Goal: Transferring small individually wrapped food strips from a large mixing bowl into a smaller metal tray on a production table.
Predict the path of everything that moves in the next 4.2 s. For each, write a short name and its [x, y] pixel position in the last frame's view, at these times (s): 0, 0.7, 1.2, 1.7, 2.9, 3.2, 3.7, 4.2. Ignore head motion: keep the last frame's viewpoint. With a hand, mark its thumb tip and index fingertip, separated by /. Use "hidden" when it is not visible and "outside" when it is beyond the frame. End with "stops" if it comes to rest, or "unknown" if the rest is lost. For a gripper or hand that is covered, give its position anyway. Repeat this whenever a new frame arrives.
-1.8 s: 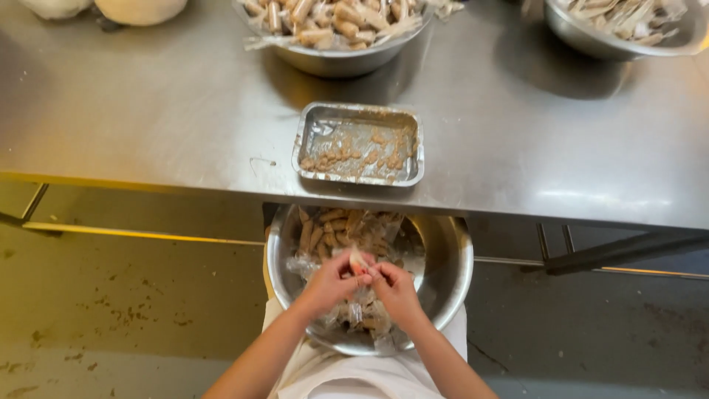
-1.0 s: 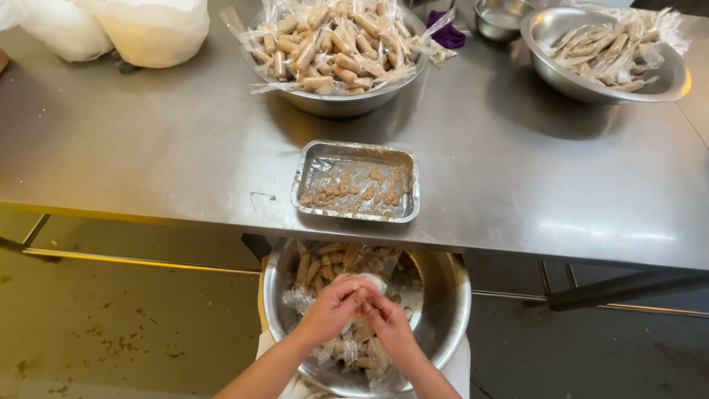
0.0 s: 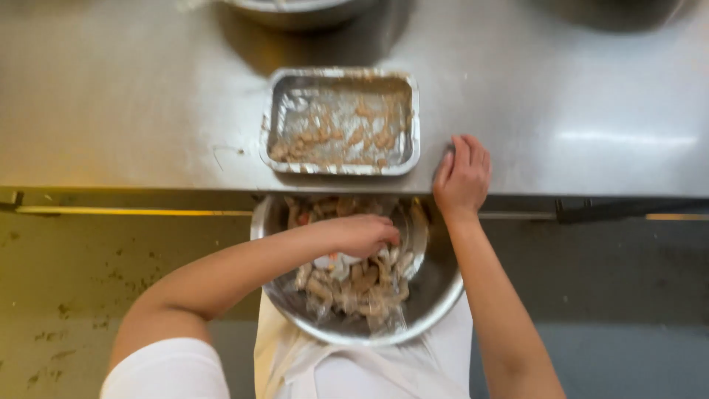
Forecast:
plastic-wrapped food strip: hidden hidden hidden hidden hidden [374, 211] [360, 208] hidden
left hand: [383, 241]/[397, 239] [400, 248]/[411, 238] outside outside [368, 123]/[394, 98] [361, 257]/[375, 257] [366, 201]/[379, 201] [376, 158]/[380, 161]
right hand: [449, 156]/[453, 141] [439, 157]/[448, 137] [440, 158]/[448, 137] [441, 156]/[449, 135] [441, 163]/[449, 146] [384, 261]/[403, 230] [381, 199]/[404, 175] [403, 244]/[407, 227]

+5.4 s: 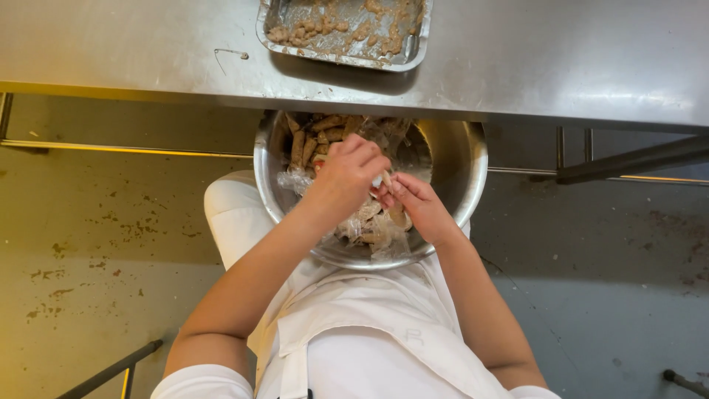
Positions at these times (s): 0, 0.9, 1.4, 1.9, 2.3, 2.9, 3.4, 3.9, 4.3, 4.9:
open safety pin: [227, 55] [227, 55] [227, 55] [227, 55] [227, 55] [239, 79] [228, 67] [215, 55] stops
plastic-wrapped food strip: [390, 194] [387, 195] [441, 159] [377, 165] [349, 201] [370, 179] [363, 181] [375, 190] [385, 201] [386, 205]
left hand: [386, 173]/[383, 173] [380, 194]/[391, 178] [374, 106]/[374, 101] [386, 178]/[379, 149] [352, 173]/[354, 180] [239, 101]/[239, 90] [326, 134]/[331, 137] [357, 161]/[359, 162] [376, 202]/[375, 200] [383, 201]/[380, 199]
right hand: [392, 181]/[383, 191] [387, 188]/[378, 195] [456, 186]/[446, 194] [393, 174]/[394, 182] [357, 189]/[357, 185] [387, 163]/[385, 168] [380, 163]/[377, 166] [389, 187]/[391, 185] [384, 198]/[384, 188] [386, 209]/[380, 204]

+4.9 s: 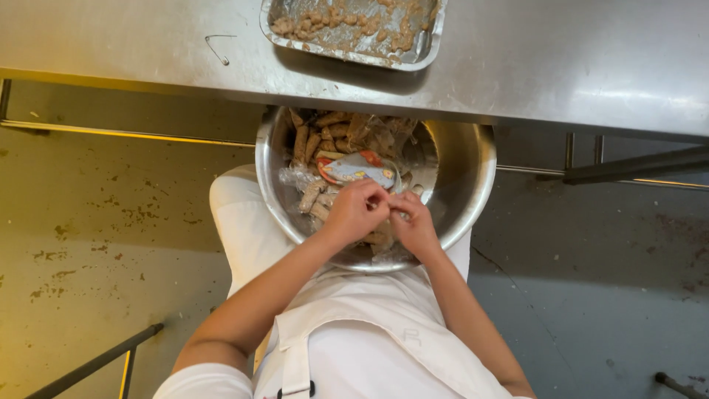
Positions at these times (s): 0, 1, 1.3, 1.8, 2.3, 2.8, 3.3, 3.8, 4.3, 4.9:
patterned white and orange cloth: [357, 171] [342, 157] [329, 165] stops
plastic-wrapped food strip: [390, 208] [387, 169] [401, 190] hidden hidden hidden hidden hidden hidden hidden
plastic-wrapped food strip: hidden hidden hidden hidden [385, 225] [393, 217] [431, 182] [400, 179] [383, 188] [376, 215]
left hand: [387, 204]/[384, 202] [352, 158]/[348, 137] [333, 143]/[337, 116] [352, 206]/[356, 195] [386, 156]/[397, 175] [376, 182]/[393, 169] [390, 151]/[390, 149] [383, 182]/[381, 147] [378, 179]/[380, 177] [369, 212]/[368, 208]
right hand: [390, 212]/[384, 206] [390, 161]/[381, 157] [393, 219]/[386, 216] [413, 206]/[408, 203] [392, 191]/[384, 190] [392, 195]/[385, 209] [444, 201]/[433, 205] [413, 189]/[413, 193] [378, 192]/[379, 187] [376, 210]/[380, 202]

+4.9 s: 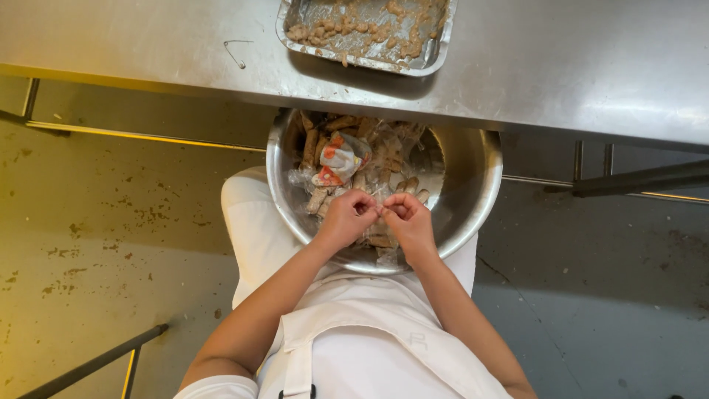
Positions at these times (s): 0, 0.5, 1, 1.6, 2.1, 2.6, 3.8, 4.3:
patterned white and orange cloth: [338, 162] [338, 162] [338, 162] [387, 207] [356, 195] [355, 202] stops
plastic-wrapped food strip: [381, 213] [387, 208] [392, 200] [397, 196] [385, 200] hidden hidden hidden
left hand: [375, 210]/[373, 206] [380, 205]/[384, 202] [388, 196]/[388, 195] [386, 195]/[384, 174] [370, 179]/[367, 166] unknown
right hand: [381, 208]/[386, 201] [385, 207]/[385, 205] [395, 196]/[391, 192] [401, 195]/[394, 195] [387, 204]/[380, 203] [433, 81]/[463, 30] [434, 83]/[454, 36] [461, 73]/[476, 41]

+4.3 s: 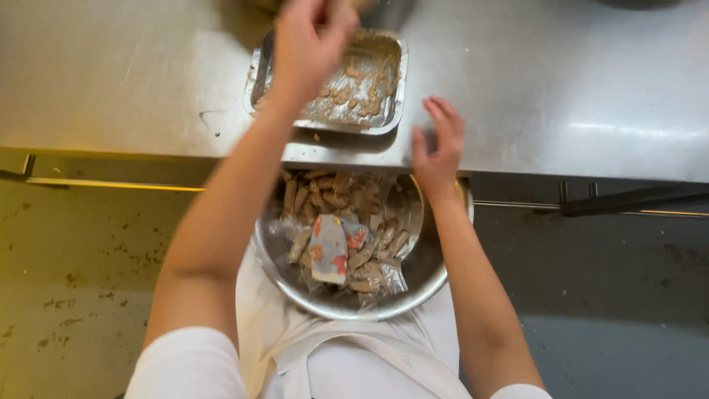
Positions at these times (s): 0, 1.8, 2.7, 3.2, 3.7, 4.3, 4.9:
plastic-wrapped food strip: hidden hidden [350, 270] [352, 243] [350, 223] [356, 226] [361, 246]
right hand: [411, 131]/[421, 102] [394, 253]/[381, 251] [356, 254]/[342, 255] [362, 254]/[357, 261] [366, 212]/[361, 208] [371, 218]/[366, 217] [367, 243]/[359, 244]

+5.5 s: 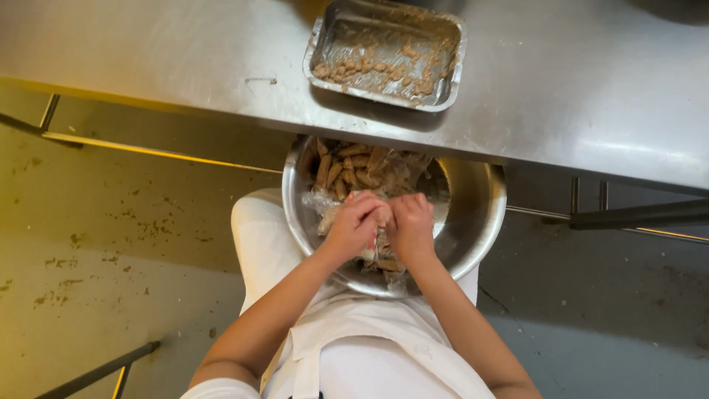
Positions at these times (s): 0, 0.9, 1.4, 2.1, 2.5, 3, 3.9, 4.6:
patterned white and orange cloth: [368, 250] [368, 250] [368, 250] [378, 246] [344, 210] [329, 188] stops
plastic-wrapped food strip: [385, 219] [390, 242] [387, 243] [381, 241] [366, 230] hidden hidden hidden
left hand: [386, 214]/[391, 220] [383, 244]/[380, 241] [381, 239]/[381, 237] [378, 229]/[379, 224] [337, 202]/[335, 180] [336, 70]/[330, 20] [400, 209]/[405, 215] [392, 231]/[404, 219]
right hand: [384, 215]/[389, 212] [391, 238]/[389, 230] [391, 242]/[385, 235] [381, 241]/[374, 238] [366, 226]/[360, 220] [411, 237]/[405, 234] [395, 227]/[390, 223] [396, 235]/[386, 238]

